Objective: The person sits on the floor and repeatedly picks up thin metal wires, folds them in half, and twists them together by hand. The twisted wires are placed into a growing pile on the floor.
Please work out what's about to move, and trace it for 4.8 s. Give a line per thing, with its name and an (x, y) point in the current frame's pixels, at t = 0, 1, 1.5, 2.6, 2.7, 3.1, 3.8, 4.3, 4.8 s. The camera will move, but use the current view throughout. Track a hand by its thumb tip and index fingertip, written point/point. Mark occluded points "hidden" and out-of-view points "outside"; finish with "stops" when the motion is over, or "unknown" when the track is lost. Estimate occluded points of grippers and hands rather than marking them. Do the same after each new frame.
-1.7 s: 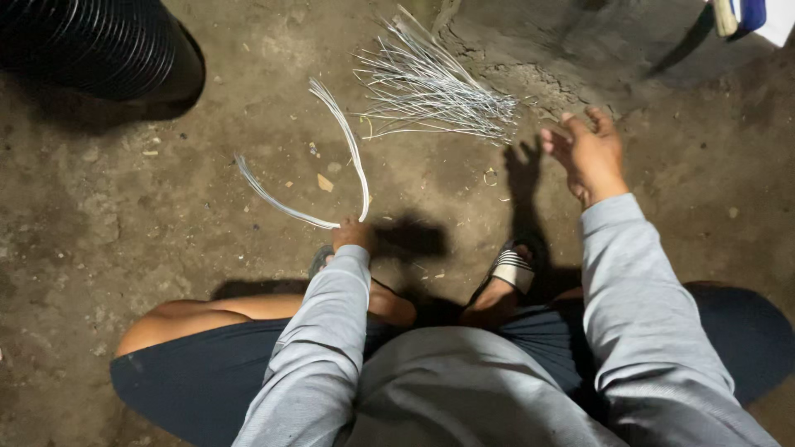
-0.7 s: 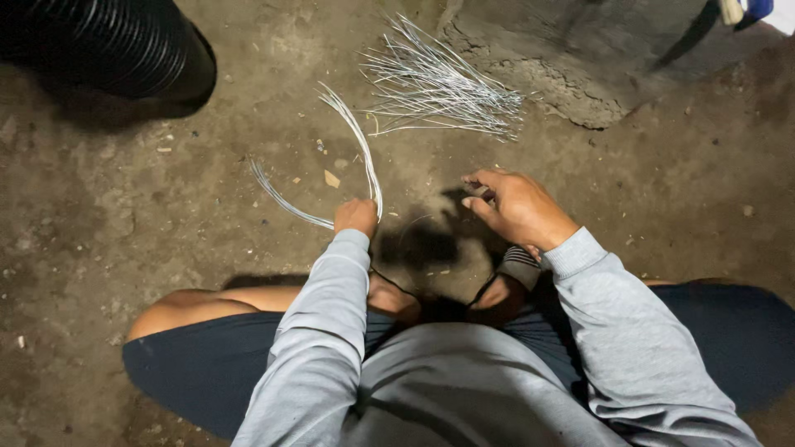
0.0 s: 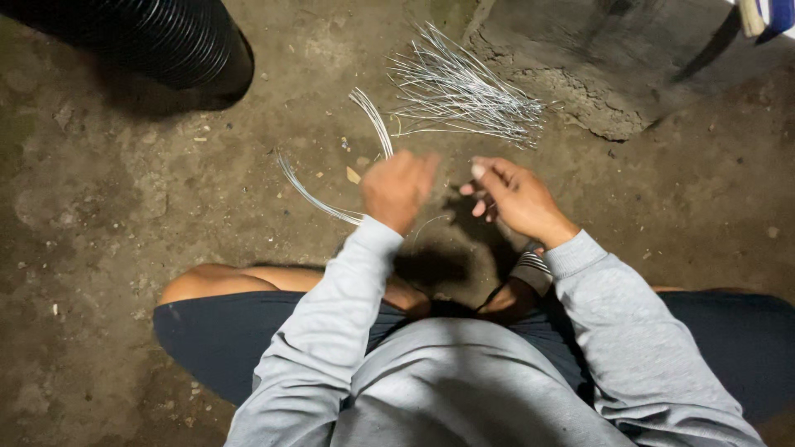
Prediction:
thin silver wire: hidden (468, 236) (422, 275) (442, 165) (443, 166) (448, 165) (409, 214) (399, 188) (414, 191)
left hand: (434, 164)/(427, 167) (312, 140)/(317, 126) (338, 135)/(349, 122) (439, 172)/(442, 165) (439, 173)/(443, 167) (443, 174)/(449, 165) (383, 141)/(397, 137) (258, 121)/(272, 115) (195, 142)/(213, 144)
right hand: (479, 173)/(470, 164) (488, 174)/(484, 157) (437, 257)/(421, 256) (449, 179)/(449, 155) (449, 179)/(448, 157) (452, 177)/(451, 148) (412, 219)/(413, 205) (458, 207)/(462, 198) (497, 201)/(496, 193)

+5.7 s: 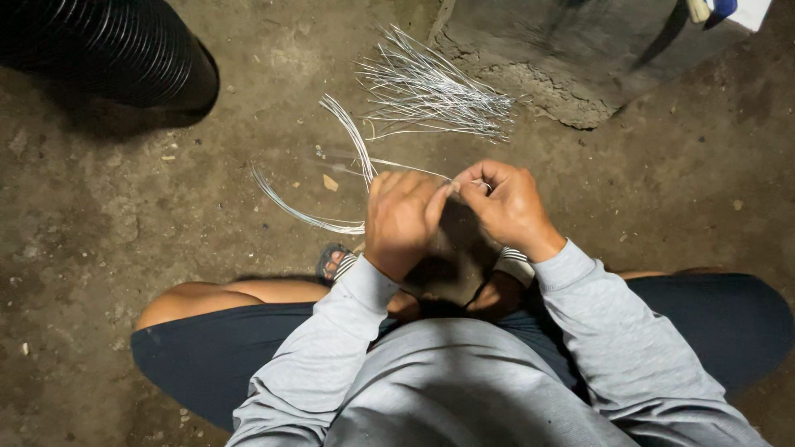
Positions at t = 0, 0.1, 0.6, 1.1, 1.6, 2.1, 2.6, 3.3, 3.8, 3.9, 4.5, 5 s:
thin silver wire: (422, 171) (432, 170) (426, 174) (425, 174) (419, 148) (439, 178) (422, 140) (423, 142) (434, 165) (426, 158) (498, 179) (530, 153)
left hand: (447, 190)/(442, 186) (444, 188)/(441, 176) (434, 186)/(436, 182) (440, 192)/(441, 192) (438, 189)/(433, 204) (446, 201)/(441, 199) (443, 199)/(443, 207) (442, 201)/(437, 209) (439, 200)/(446, 181) (434, 190)/(440, 171) (445, 197)/(445, 197) (437, 198)/(442, 191)
right hand: (463, 184)/(460, 187) (459, 185)/(458, 188) (456, 190)/(445, 192) (452, 194)/(448, 197) (454, 201)/(454, 192) (464, 198)/(458, 207) (465, 209)/(464, 192) (461, 202)/(461, 200) (457, 198)/(470, 196) (462, 189)/(469, 186) (559, 161)/(556, 171) (651, 111)/(647, 117)

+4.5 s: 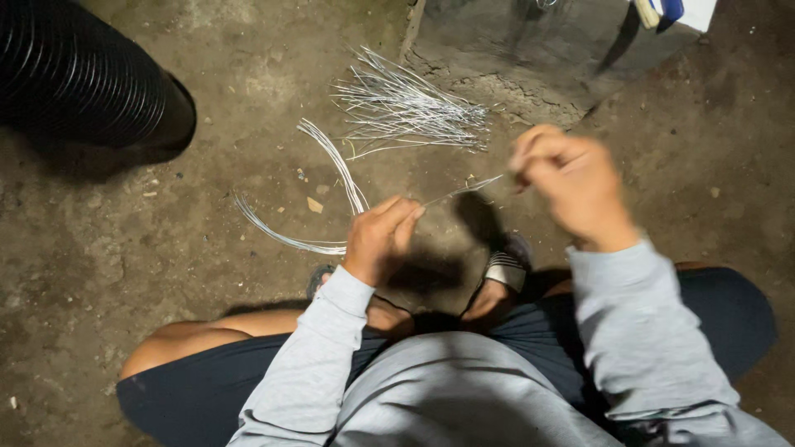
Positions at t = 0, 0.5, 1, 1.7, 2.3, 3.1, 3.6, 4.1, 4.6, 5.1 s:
thin silver wire: (470, 189) (501, 160) (480, 93) hidden hidden hidden hidden hidden hidden hidden
thin silver wire: hidden hidden hidden (375, 214) (444, 218) (432, 278) (381, 252) (407, 183) (399, 191) (371, 249)
left hand: (420, 210)/(420, 210) (416, 210)/(420, 202) (361, 243)/(354, 233) (370, 220)/(363, 216) (416, 234)/(423, 205) (274, 174)/(276, 156) (353, 184)/(358, 174) (402, 204)/(405, 192) (396, 202)/(399, 192) (339, 184)/(353, 176)
right hand: (527, 167)/(525, 177) (612, 111)/(609, 117) (565, 96)/(555, 97) (459, 162)/(456, 154) (456, 164)/(448, 152) (423, 220)/(410, 206) (392, 252)/(391, 250) (416, 199)/(416, 164) (409, 207)/(402, 182) (379, 257)/(374, 240)

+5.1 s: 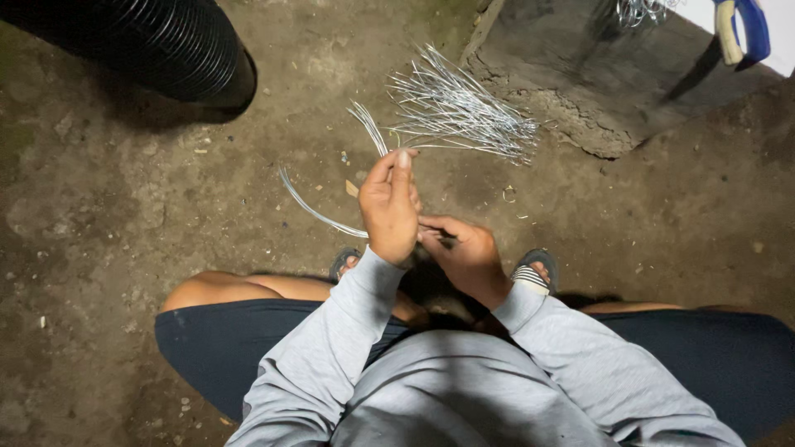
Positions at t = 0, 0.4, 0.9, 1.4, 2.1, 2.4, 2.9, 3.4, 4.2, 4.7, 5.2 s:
thin silver wire: (419, 228) (417, 203) (428, 195) (438, 197) (460, 169) (446, 173) (438, 173) (438, 173) (449, 173) (468, 175) (467, 169)
left hand: (403, 160)/(416, 155) (352, 135)/(365, 129) (278, 127)/(292, 119) (261, 128)/(275, 126) (471, 190)/(462, 184) (475, 203)/(474, 194) (465, 199)/(470, 195) (466, 202)/(467, 200) (468, 205)/(469, 215) (477, 205)/(473, 207) (476, 209)/(473, 208)
right hand: (423, 239)/(421, 221) (448, 221)/(451, 216) (504, 210)/(506, 203) (514, 211)/(517, 208) (499, 192)/(496, 197) (494, 203)/(490, 202) (491, 206)/(477, 205) (485, 207)/(480, 213) (480, 213)/(484, 207) (492, 202)/(487, 207) (492, 209)/(485, 211)

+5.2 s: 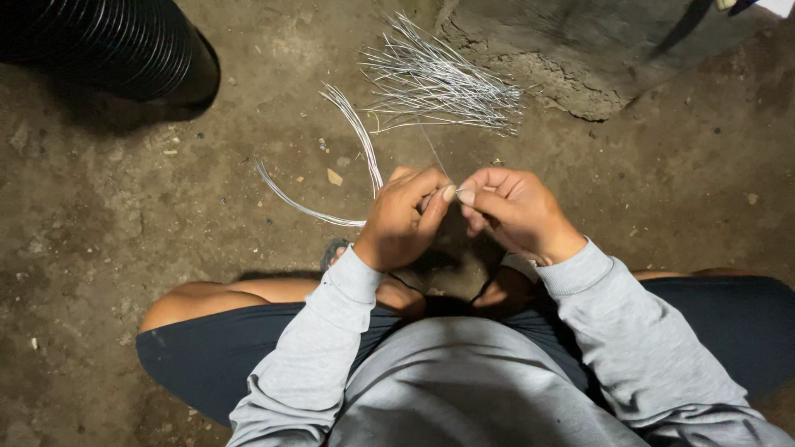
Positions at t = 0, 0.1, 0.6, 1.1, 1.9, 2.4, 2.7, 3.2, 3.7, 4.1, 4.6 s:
thin silver wire: (436, 154) (427, 131) (428, 140) (440, 157) (440, 175) (464, 187) (496, 180) (544, 156) (481, 143) (482, 80) hidden
left hand: (448, 195)/(445, 195) (444, 195)/(436, 205) (446, 197)/(443, 196) (449, 192)/(446, 193) (436, 191)/(437, 164) (447, 200)/(450, 187) (453, 208)/(453, 200) (448, 202)/(440, 204) (389, 162)/(377, 148) (378, 228)/(377, 218) (380, 217)/(380, 219)
right hand: (467, 193)/(461, 196) (464, 200)/(462, 199) (461, 208)/(455, 195) (466, 192)/(464, 200) (459, 191)/(463, 186) (475, 190)/(486, 197) (562, 157)/(559, 164) (657, 103)/(649, 112) (567, 106)/(565, 111) (582, 91)/(585, 90) (490, 161)/(489, 152)

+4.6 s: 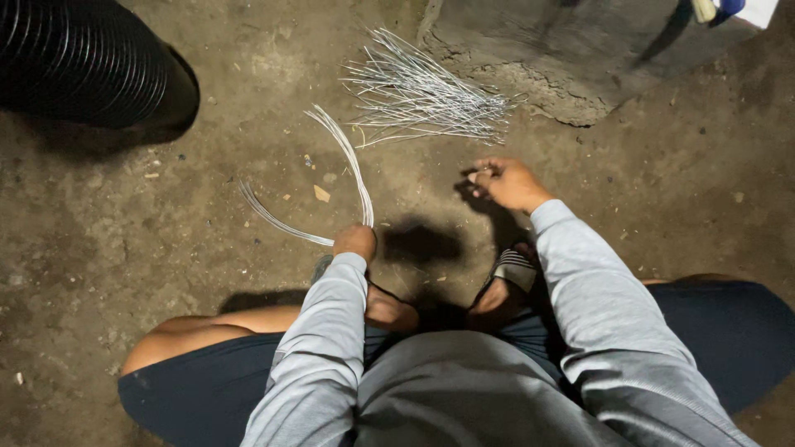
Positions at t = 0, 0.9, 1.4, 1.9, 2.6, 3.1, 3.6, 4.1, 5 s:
thin silver wire: hidden (372, 236) (435, 219) (486, 210) (478, 213) (440, 251) (402, 315) (415, 185) (422, 200)
left hand: (366, 233)/(367, 234) (355, 191)/(351, 193) (426, 239)/(423, 231) (313, 199)/(305, 204) (345, 194)/(343, 189) (275, 181)/(271, 162) (315, 172)/(324, 154) (409, 207)/(418, 196) (417, 211)/(425, 200)
right hand: (474, 176)/(474, 166) (457, 201)/(459, 186) (433, 179)/(421, 167) (491, 153)/(489, 132) (487, 156)/(480, 135) (453, 196)/(449, 169) (409, 279)/(396, 268) (437, 200)/(442, 163) (432, 203)/(429, 193)

